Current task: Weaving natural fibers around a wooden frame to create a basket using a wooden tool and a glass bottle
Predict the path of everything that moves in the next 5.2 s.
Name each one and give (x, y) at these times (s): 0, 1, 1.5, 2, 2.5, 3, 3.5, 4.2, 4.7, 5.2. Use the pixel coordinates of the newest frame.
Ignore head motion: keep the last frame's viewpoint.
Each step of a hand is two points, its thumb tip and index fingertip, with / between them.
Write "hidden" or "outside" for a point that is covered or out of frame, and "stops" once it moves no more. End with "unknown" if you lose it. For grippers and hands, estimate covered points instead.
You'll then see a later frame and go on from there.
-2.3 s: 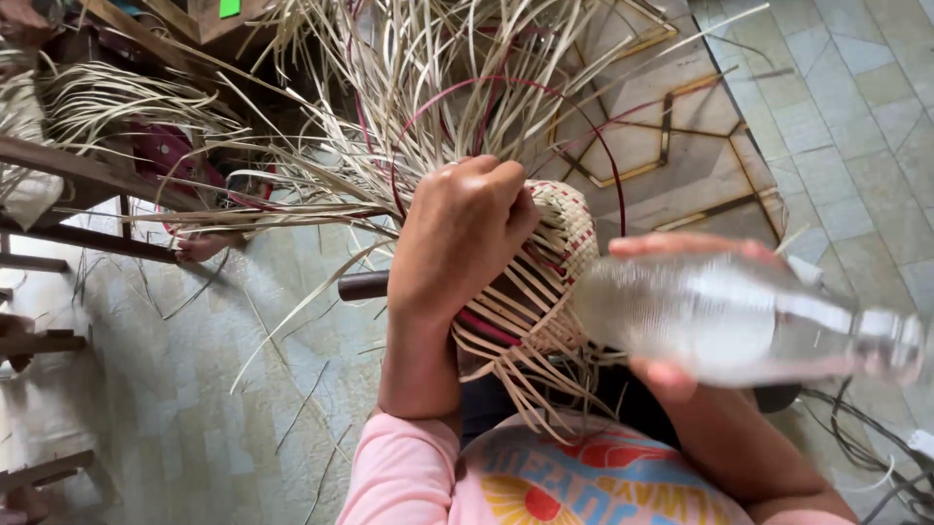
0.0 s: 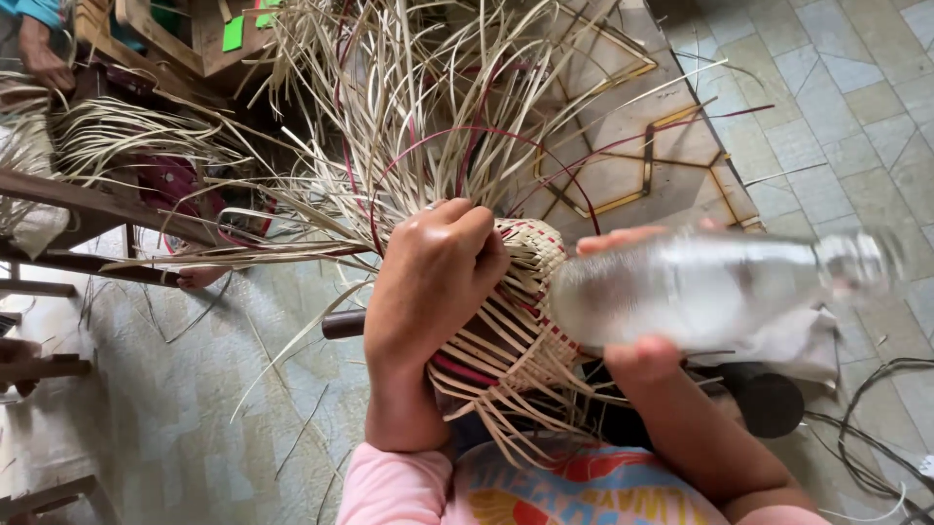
clear glass bottle: (715, 289) (677, 188) (648, 194) (642, 231) (642, 231) (642, 231) (642, 231) (642, 231) (642, 231) (721, 291)
partly woven basket on wooden form: (508, 306) (508, 311) (508, 311) (501, 317) (520, 330) (516, 358) (511, 361) (496, 362) (510, 345) (512, 312)
left hand: (491, 231)/(471, 262) (391, 305)/(406, 300) (401, 364)/(409, 317) (398, 304)/(396, 288) (380, 382)/(386, 396) (549, 410)/(593, 408) (528, 387)/(583, 371) (524, 426)/(577, 402) (600, 208)/(605, 208) (547, 159)/(535, 162)
right hand: (688, 257)/(600, 246) (614, 214)/(716, 173) (615, 241)/(680, 196) (599, 297)/(563, 257) (642, 301)/(605, 254) (595, 381)/(602, 389) (571, 435)/(568, 413) (584, 445)/(582, 436) (671, 247)/(706, 177) (760, 317)/(702, 233)

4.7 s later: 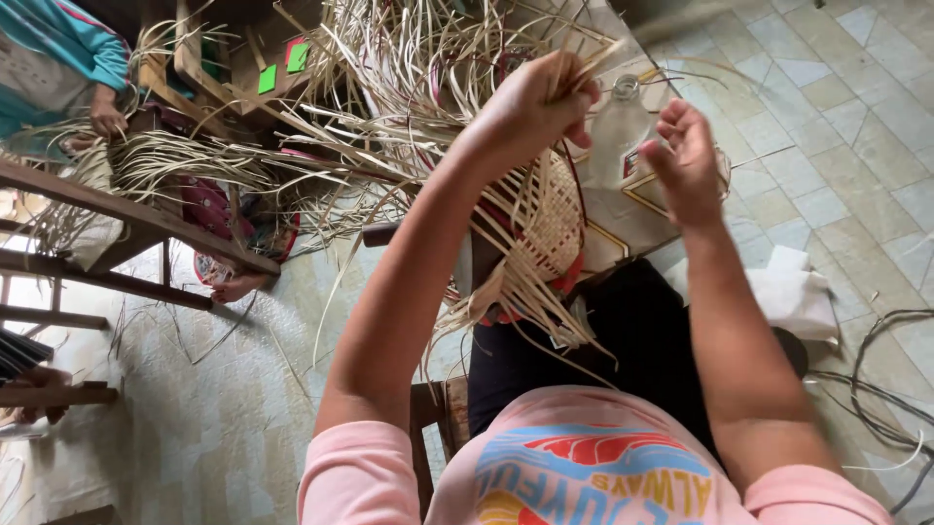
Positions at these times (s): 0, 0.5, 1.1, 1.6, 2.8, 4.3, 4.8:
clear glass bottle: (623, 128) (688, 158) (666, 185) (650, 148) (673, 184) (675, 229) (677, 243)
left hand: (587, 103)/(590, 103) (544, 95)/(534, 99) (514, 115)/(520, 114) (514, 116)/(517, 114) (511, 110)/(518, 115) (447, 48)/(456, 72) (446, 49)/(451, 75)
right hand: (649, 145)/(672, 100) (721, 170)/(672, 133) (661, 173)/(615, 165) (637, 184)/(659, 123) (648, 238)/(662, 152) (645, 292)/(692, 183) (634, 318)/(683, 195)

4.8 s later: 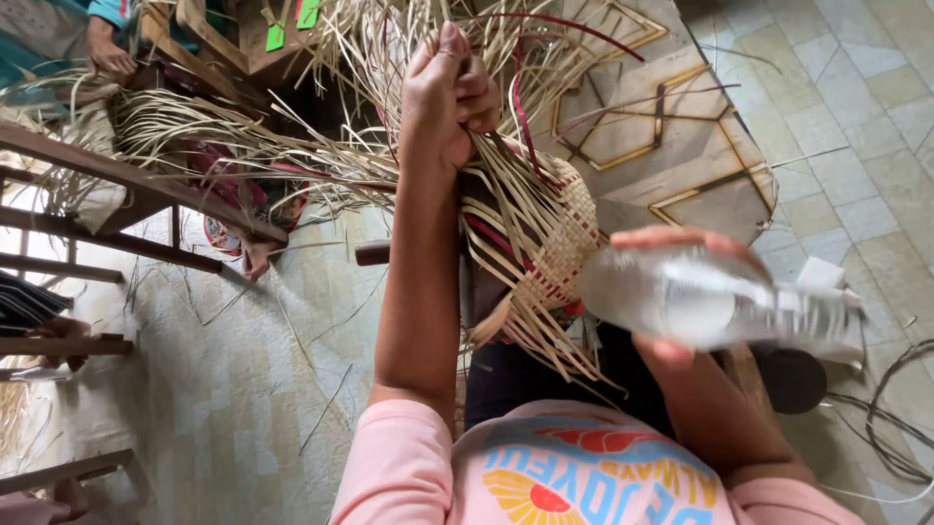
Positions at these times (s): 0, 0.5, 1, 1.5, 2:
clear glass bottle: (703, 299) (697, 244) (694, 254) (680, 299) (681, 316)
right hand: (643, 362)/(717, 240) (649, 294)/(674, 193) (657, 310)/(681, 223) (636, 354)/(704, 245) (636, 365)/(710, 268)

